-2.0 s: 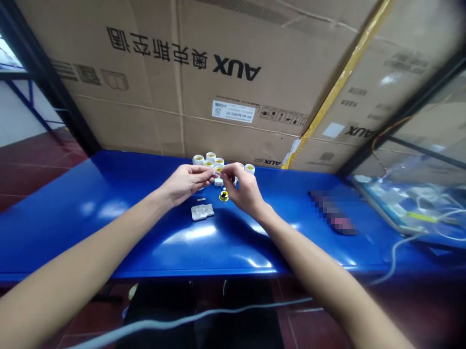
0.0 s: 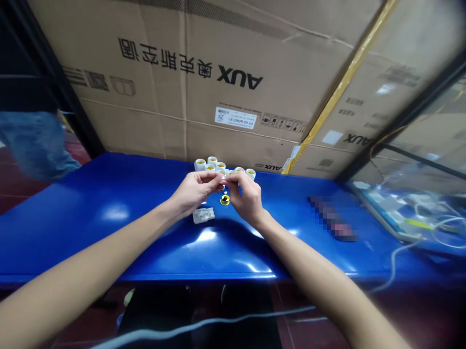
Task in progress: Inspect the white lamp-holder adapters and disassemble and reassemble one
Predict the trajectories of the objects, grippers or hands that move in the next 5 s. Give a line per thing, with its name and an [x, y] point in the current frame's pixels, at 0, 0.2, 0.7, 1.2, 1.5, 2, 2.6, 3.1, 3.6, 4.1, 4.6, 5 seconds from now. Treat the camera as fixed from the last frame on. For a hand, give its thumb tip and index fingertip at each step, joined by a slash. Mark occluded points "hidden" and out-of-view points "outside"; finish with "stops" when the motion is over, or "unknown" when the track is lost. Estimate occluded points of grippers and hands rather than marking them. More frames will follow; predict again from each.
small metal plug prong: [203, 203] [203, 203] [203, 203] [203, 203] [203, 203] [203, 203] [203, 203] [203, 203] [203, 203] [203, 203] [210, 192] [216, 183]
left hand: [228, 179]/[225, 180] [227, 177]/[222, 181] [228, 179]/[218, 186] [212, 177]/[208, 182] [211, 177]/[209, 180] [214, 178]/[211, 181] [216, 179]/[213, 183] [215, 178]/[212, 183] [224, 185]/[219, 191] [212, 163]/[208, 167] [213, 162]/[211, 164] [213, 161]/[212, 166]
right hand: [226, 180]/[226, 187] [218, 182]/[224, 178] [220, 185]/[218, 184] [216, 194]/[218, 194] [233, 189]/[226, 192] [229, 195]/[223, 191] [236, 194]/[232, 195] [244, 197]/[238, 198] [215, 185]/[218, 187] [212, 187]/[209, 181] [204, 203]/[205, 209] [213, 195]/[206, 197]

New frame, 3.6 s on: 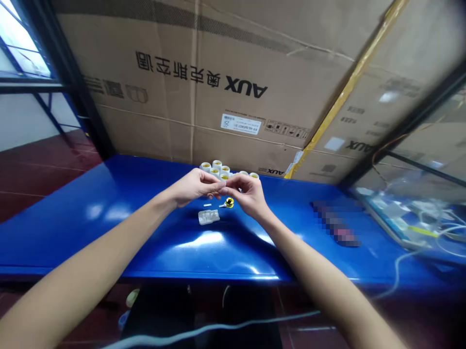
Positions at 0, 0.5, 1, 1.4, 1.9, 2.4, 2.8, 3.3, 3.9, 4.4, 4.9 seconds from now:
small metal plug prong: [208, 205] [208, 205] [215, 195] [221, 186] [231, 173] [228, 178] [225, 179] [225, 181] [227, 181] [231, 177] [234, 172]
left hand: [229, 188]/[224, 194] [219, 167]/[214, 170] [219, 165]/[218, 167] [219, 165]/[218, 170] [228, 180]/[225, 178] [229, 182]/[226, 180] [229, 181]/[224, 179] [230, 179]/[225, 179] [233, 181]/[226, 188] [213, 179]/[211, 172] [206, 199]/[215, 174]
right hand: [221, 187]/[223, 190] [217, 190]/[214, 184] [209, 205]/[209, 211] [218, 198]/[211, 199] [236, 173]/[231, 172] [232, 177]/[228, 177] [226, 180]/[224, 180] [226, 182]/[228, 184] [225, 185]/[227, 187] [233, 179]/[234, 177] [235, 177]/[231, 172]

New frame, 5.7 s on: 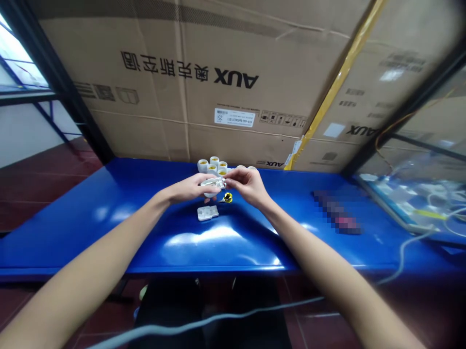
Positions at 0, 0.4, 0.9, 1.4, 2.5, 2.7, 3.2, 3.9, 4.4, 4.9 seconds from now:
white lamp-holder adapter body: [213, 186] [213, 190] [213, 189] [212, 191] [211, 194] [210, 194] [208, 194] [213, 194] [204, 178] [206, 180]
small metal plug prong: [221, 201] [221, 201] [221, 201] [221, 201] [221, 201] [221, 201] [221, 201] [221, 201] [220, 200] [230, 169]
right hand: [223, 182]/[224, 179] [221, 182]/[224, 181] [223, 176]/[229, 183] [221, 187]/[224, 183] [223, 188]/[224, 195] [221, 188]/[223, 196] [218, 188]/[223, 198] [227, 190]/[227, 188] [222, 200]/[219, 201] [232, 169]/[229, 168]

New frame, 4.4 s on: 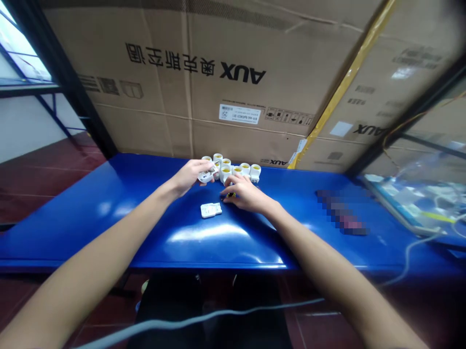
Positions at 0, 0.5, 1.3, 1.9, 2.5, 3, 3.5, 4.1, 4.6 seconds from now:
white lamp-holder adapter body: [208, 174] [210, 177] [215, 184] [216, 185] [217, 186] [218, 184] [217, 177] [215, 173] [209, 174]
small metal plug prong: [223, 198] [235, 166] [226, 177] [227, 177] [227, 179] hidden hidden hidden hidden
left hand: [217, 166]/[215, 175] [222, 167]/[221, 178] [227, 174]/[223, 185] [230, 177]/[222, 187] [229, 177]/[221, 186] [230, 177]/[222, 187] [232, 175]/[225, 184] [228, 170]/[225, 177] [219, 162]/[217, 170]
right hand: [225, 198]/[222, 198] [237, 166]/[233, 165] [227, 178]/[227, 177] [229, 179]/[227, 183] [229, 180]/[227, 184] [235, 180]/[234, 186] [231, 173]/[232, 175] [235, 166]/[232, 173] [228, 198]/[223, 188]

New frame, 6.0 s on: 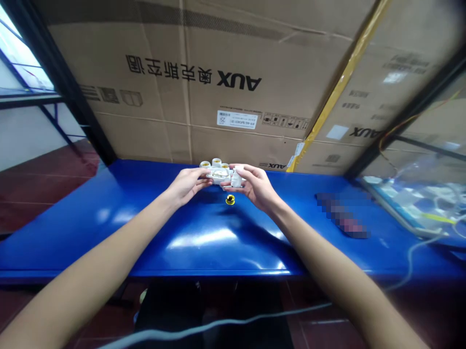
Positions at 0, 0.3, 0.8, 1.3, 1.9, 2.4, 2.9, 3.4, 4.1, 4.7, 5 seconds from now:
white lamp-holder adapter body: [219, 175] [220, 180] [224, 183] [226, 183] [224, 182] [214, 174] [207, 180] [217, 181] [212, 177] [208, 178] [210, 181]
white plastic adapter cover: [237, 178] [235, 180] [231, 183] [228, 182] [224, 180] [214, 174] hidden hidden hidden hidden hidden
yellow socket insert: [230, 200] [230, 200] [230, 200] [230, 200] [230, 200] [230, 200] [224, 194] [229, 185] outside [212, 267] [216, 224]
left hand: [212, 171]/[214, 171] [222, 179]/[223, 178] [229, 181]/[228, 184] [227, 178]/[226, 180] [227, 178]/[225, 177] [213, 167]/[216, 168] [212, 162]/[220, 169] [217, 165]/[221, 169] [206, 164]/[211, 167] [205, 163]/[209, 167] [206, 166]/[212, 170]
right hand: [233, 172]/[229, 169] [226, 185]/[227, 175] [224, 189]/[222, 179] [227, 175]/[226, 175] [226, 176]/[227, 181] [228, 181]/[229, 177] [221, 202]/[221, 196] [226, 178]/[232, 183] [211, 206]/[224, 212] outside unknown

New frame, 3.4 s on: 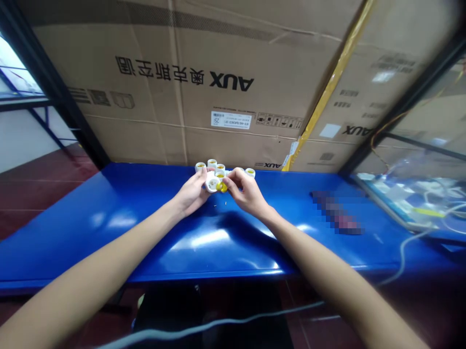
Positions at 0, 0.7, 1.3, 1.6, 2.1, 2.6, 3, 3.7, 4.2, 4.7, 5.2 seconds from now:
white lamp-holder adapter body: [212, 182] [206, 179] [203, 180] [205, 183] [207, 184] [213, 186] [212, 182] [211, 181] [218, 187] stops
yellow socket insert: [222, 186] outside [207, 270] [210, 226] [213, 182] [216, 185] [213, 183] [213, 184] [220, 186] [220, 188] [222, 190]
small red-handled screwdriver: hidden hidden [261, 203] [261, 203] [261, 203] [261, 203] [261, 203] [261, 203] [261, 203] [261, 203] [260, 178]
left hand: [211, 166]/[215, 170] [200, 165]/[206, 169] [200, 164]/[204, 169] [201, 168]/[207, 171] [210, 171]/[214, 176] [213, 171]/[216, 175] [211, 180]/[215, 173] [204, 169]/[215, 169] [216, 177]/[220, 177] [217, 180]/[221, 179] [216, 189]/[223, 179]
right hand: [220, 179]/[226, 184] [205, 208]/[219, 214] outside unknown

